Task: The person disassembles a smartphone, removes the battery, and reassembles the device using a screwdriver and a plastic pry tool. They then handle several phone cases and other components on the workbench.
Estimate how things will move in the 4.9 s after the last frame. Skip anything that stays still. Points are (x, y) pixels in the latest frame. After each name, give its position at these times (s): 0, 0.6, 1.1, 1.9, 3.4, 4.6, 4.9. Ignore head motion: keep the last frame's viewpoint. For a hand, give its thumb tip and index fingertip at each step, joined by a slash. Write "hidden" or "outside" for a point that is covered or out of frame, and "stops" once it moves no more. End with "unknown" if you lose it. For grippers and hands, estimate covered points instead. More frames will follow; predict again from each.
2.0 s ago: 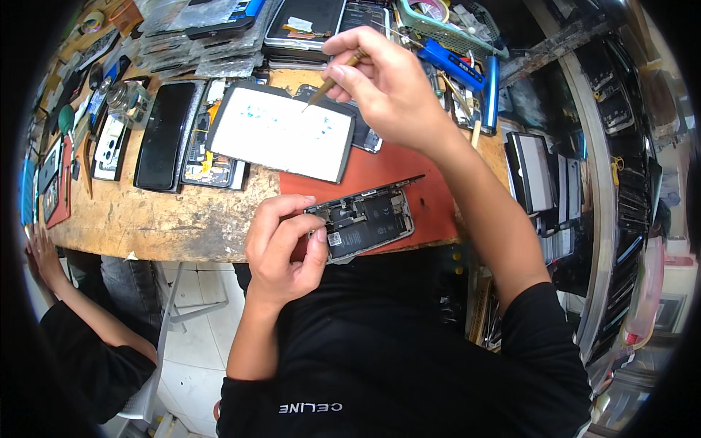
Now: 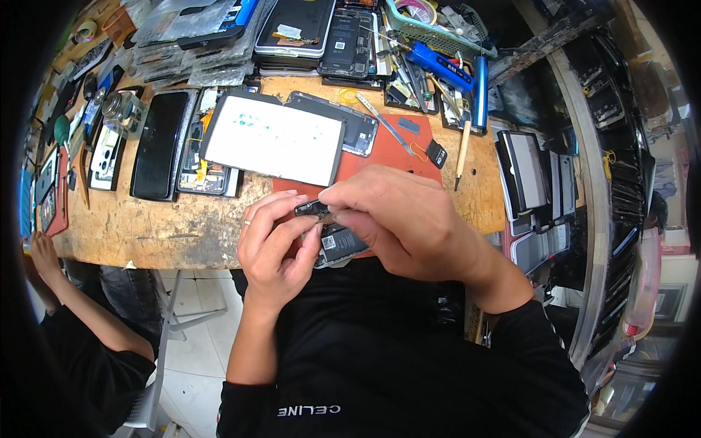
black smartphone with handwritten labels: (340, 239) (342, 231) (330, 243) (323, 238) (324, 242) (355, 223) (352, 225)
left hand: (313, 227)/(311, 219) (303, 217)/(289, 197) (308, 221)/(303, 211) (310, 221)/(303, 210) (303, 219)/(300, 207) (312, 218)/(307, 209) (316, 221)/(308, 212)
right hand: (343, 217)/(329, 196) (353, 216)/(341, 205) (343, 228)/(332, 219) (335, 246)/(327, 225) (339, 235)/(316, 207) (376, 180)/(359, 149) (368, 188)/(351, 159)

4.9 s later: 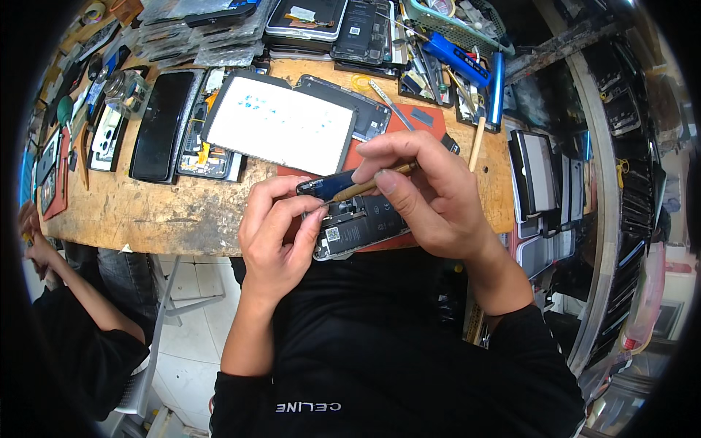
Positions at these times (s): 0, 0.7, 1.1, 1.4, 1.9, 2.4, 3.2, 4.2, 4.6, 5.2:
black smartphone with handwritten labels: (359, 217) (358, 217) (356, 217) (355, 216) (350, 215) (341, 217) (363, 208) (358, 211) stops
brass precision screwdriver: (370, 184) (370, 189) (368, 190) (371, 194) hidden hidden (381, 100) (371, 177) (368, 183) (366, 186)
left hand: (321, 211)/(313, 201) (318, 213)/(313, 205) (318, 212)/(312, 204) (313, 226)/(301, 202) (302, 222)/(297, 201) (305, 221)/(301, 200) (311, 222)/(310, 205) (320, 211)/(310, 201) (319, 212)/(312, 203) (322, 215)/(312, 198)
right hand: (380, 179)/(363, 147) (376, 185)/(360, 155) (375, 184)/(355, 157) (379, 192)/(361, 166) (372, 206)/(354, 180) (364, 231)/(353, 200) (392, 93)/(373, 65) (381, 162)/(369, 131) (372, 175)/(364, 146) (371, 176)/(361, 147)

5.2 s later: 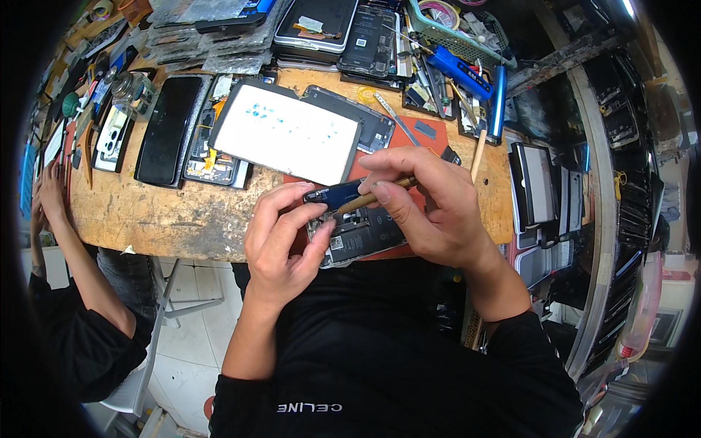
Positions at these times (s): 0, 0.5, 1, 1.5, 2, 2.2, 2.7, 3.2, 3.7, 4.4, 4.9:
brass precision screwdriver: (370, 197) hidden hidden hidden hidden (418, 123) (343, 134) (344, 125) (345, 99) (374, 103) (391, 197)
left hand: (325, 224)/(317, 207) (307, 236)/(300, 204) (307, 237)/(304, 205) (310, 236)/(306, 206) (312, 240)/(322, 219) (315, 252)/(326, 233) (330, 258)/(333, 244) (331, 261)/(331, 253) (331, 253)/(331, 245) (321, 226)/(320, 217) (321, 218)/(318, 208)
right hand: (376, 188)/(367, 159) (394, 210)/(379, 191) (394, 235)/(374, 209) (384, 234)/(387, 214) (407, 221)/(390, 187) (428, 124)/(412, 89) (355, 123)/(338, 109) (354, 125)/(341, 112) (353, 92)/(341, 77) (387, 96)/(373, 71) (406, 196)/(393, 167)

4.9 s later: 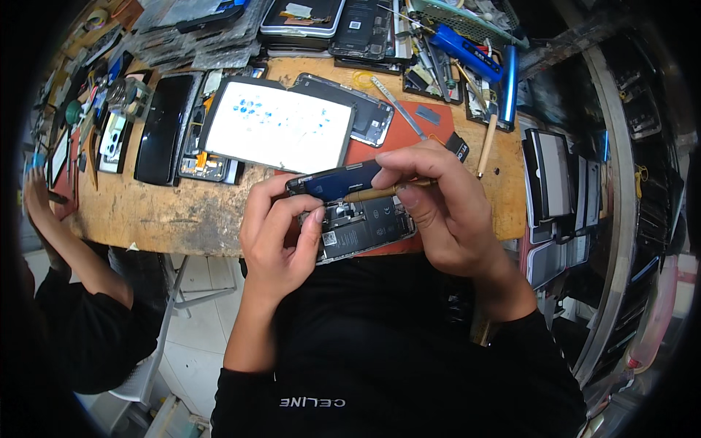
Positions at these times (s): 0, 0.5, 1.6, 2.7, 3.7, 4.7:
black smartphone with handwritten labels: (359, 217) (356, 219) (354, 221) (334, 226) (328, 226) (358, 224)
brass precision screwdriver: (380, 192) (372, 194) (371, 196) hidden hidden (489, 157)
left hand: (315, 212)/(311, 202) (321, 214)/(313, 205) (319, 218)/(314, 209) (277, 222)/(277, 196) (273, 214)/(274, 184) (315, 266)/(311, 201)
right hand: (398, 190)/(381, 159) (385, 198)/(366, 167) (385, 196)/(366, 166) (348, 220)/(316, 194) (345, 219)/(314, 192) (398, 245)/(382, 188)

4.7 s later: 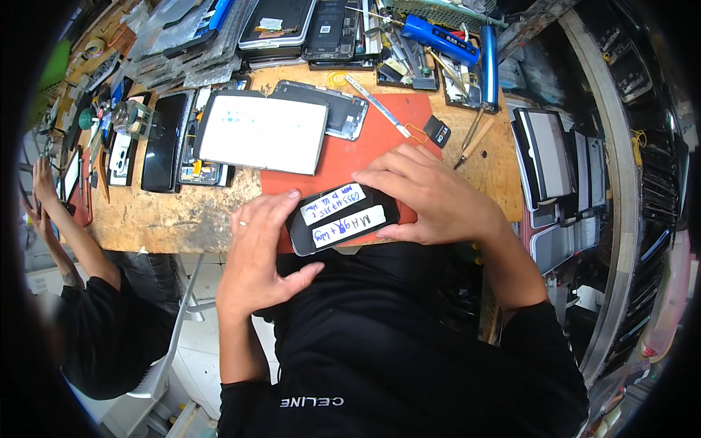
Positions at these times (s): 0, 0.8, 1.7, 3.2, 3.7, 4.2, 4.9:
black smartphone with handwritten labels: (343, 216) (241, 32) (265, 69) (265, 66) (268, 67) (270, 64) (278, 61)
left hand: (307, 259)/(295, 197) (170, 16)/outside (190, 44)/(260, 1) (188, 48)/(255, 2) (180, 55)/(251, 2) (192, 49)/outside (266, 28)/outside
right hand: (385, 235)/(362, 179) (268, 102)/(288, 22) (300, 134)/(315, 66) (294, 137)/(309, 61) (295, 143)/(291, 73) (303, 136)/(294, 80) (310, 132)/(300, 79)

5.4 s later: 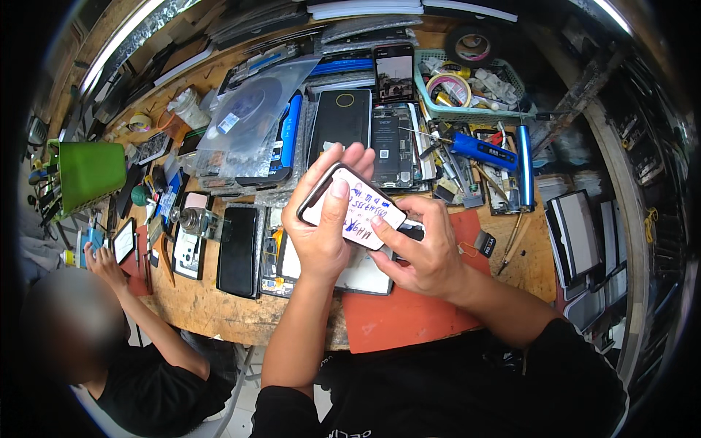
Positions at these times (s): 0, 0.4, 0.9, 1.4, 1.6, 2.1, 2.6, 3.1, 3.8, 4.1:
black smartphone with handwritten labels: (356, 208) (356, 210) (356, 208) (357, 206) (358, 206) (350, 209) (362, 281) (380, 328) (376, 307) (378, 306)
left hand: (340, 185)/(333, 143) (332, 183)/(334, 150) (343, 180)/(331, 146) (345, 174)/(336, 143) (343, 171)/(334, 143) (315, 179)/(307, 150) (309, 264)/(313, 258) (323, 318)/(332, 321) (315, 309)/(327, 311) (318, 308)/(330, 311)
right hand: (381, 251)/(374, 222) (381, 254)/(372, 224) (381, 257)/(375, 223) (380, 257)/(374, 223) (380, 258)/(374, 223) (379, 255)/(369, 225) (404, 299)/(392, 290) (410, 341)/(408, 338) (517, 252)/(524, 241) (482, 228)/(488, 221)

